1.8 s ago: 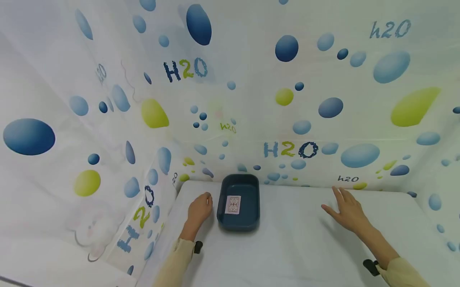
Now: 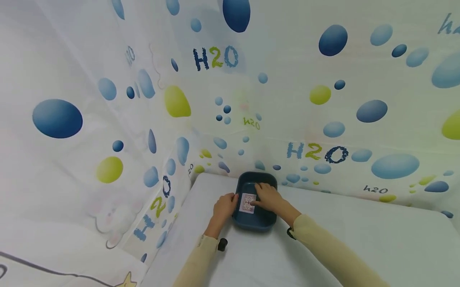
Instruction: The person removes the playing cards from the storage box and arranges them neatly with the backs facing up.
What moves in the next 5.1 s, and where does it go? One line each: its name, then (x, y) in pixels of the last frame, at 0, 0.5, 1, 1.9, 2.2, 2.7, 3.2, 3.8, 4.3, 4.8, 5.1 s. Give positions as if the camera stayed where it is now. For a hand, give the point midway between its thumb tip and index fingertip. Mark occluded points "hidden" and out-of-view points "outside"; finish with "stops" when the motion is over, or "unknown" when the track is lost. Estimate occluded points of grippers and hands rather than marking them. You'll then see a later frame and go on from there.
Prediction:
red-backed playing card: (247, 203) (247, 202) (249, 199) (279, 203) (292, 208) (296, 212) stops
right hand: (248, 194) (246, 199) (247, 193) (275, 195) (287, 199) (290, 204) (290, 207) (286, 193) (255, 190) (245, 198) (245, 199)

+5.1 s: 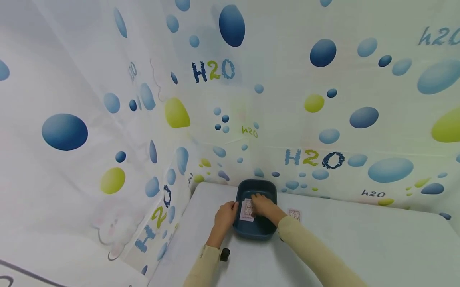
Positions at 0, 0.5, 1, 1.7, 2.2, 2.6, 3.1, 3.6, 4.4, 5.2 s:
red-backed playing card: (248, 208) (250, 206) (257, 206) (288, 212) (309, 220) stops
right hand: (246, 206) (248, 202) (255, 199) (284, 205) (304, 212) (308, 215) (306, 215) (302, 205) (259, 197) (244, 207)

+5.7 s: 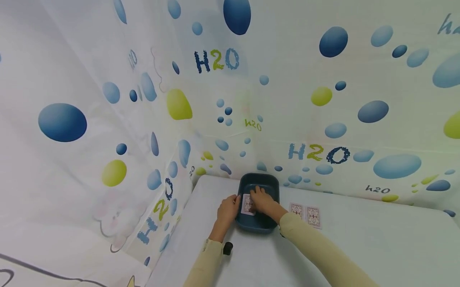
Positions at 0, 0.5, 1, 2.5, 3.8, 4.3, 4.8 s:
red-backed playing card: (249, 204) (249, 201) (257, 204) (332, 220) stops
right hand: (245, 202) (246, 194) (253, 196) (326, 212) (324, 208) (304, 200) (273, 193)

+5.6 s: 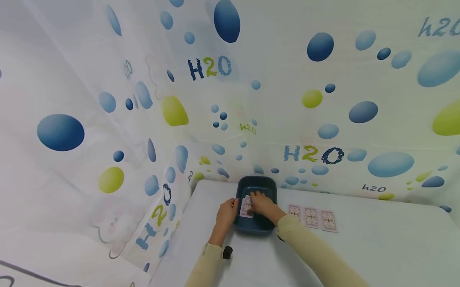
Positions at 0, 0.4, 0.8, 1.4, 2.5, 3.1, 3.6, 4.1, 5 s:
red-backed playing card: (248, 205) (248, 204) (249, 205) (263, 202) (318, 213) (350, 223) stops
right hand: (244, 203) (244, 202) (246, 199) (260, 196) (313, 206) (342, 215) (339, 215) (338, 213) (285, 192)

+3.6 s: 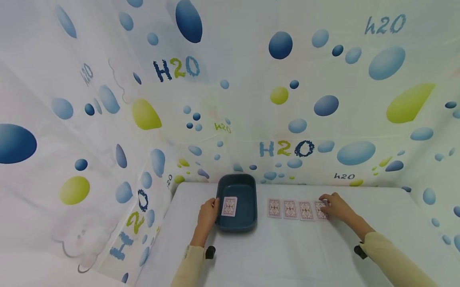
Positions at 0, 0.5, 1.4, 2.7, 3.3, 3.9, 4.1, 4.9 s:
red-backed playing card: (229, 206) (229, 206) (229, 206) (229, 206) (229, 203) (228, 202) (230, 201) (269, 203)
right hand: (315, 205) (314, 203) (263, 187) (224, 204) (224, 201) (224, 196) (227, 195) (266, 196)

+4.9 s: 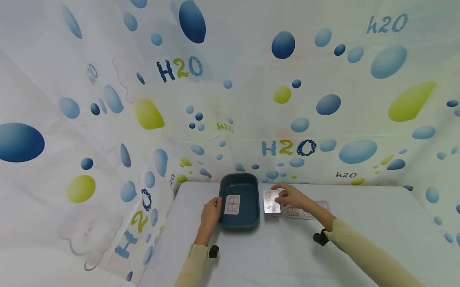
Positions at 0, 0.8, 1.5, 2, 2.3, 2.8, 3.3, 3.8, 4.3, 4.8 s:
red-backed playing card: (272, 202) (330, 209) (341, 210) stops
right hand: (268, 194) (324, 202) (336, 205) (336, 204) (323, 198) (279, 189) (237, 188) (227, 202) (227, 202) (228, 196)

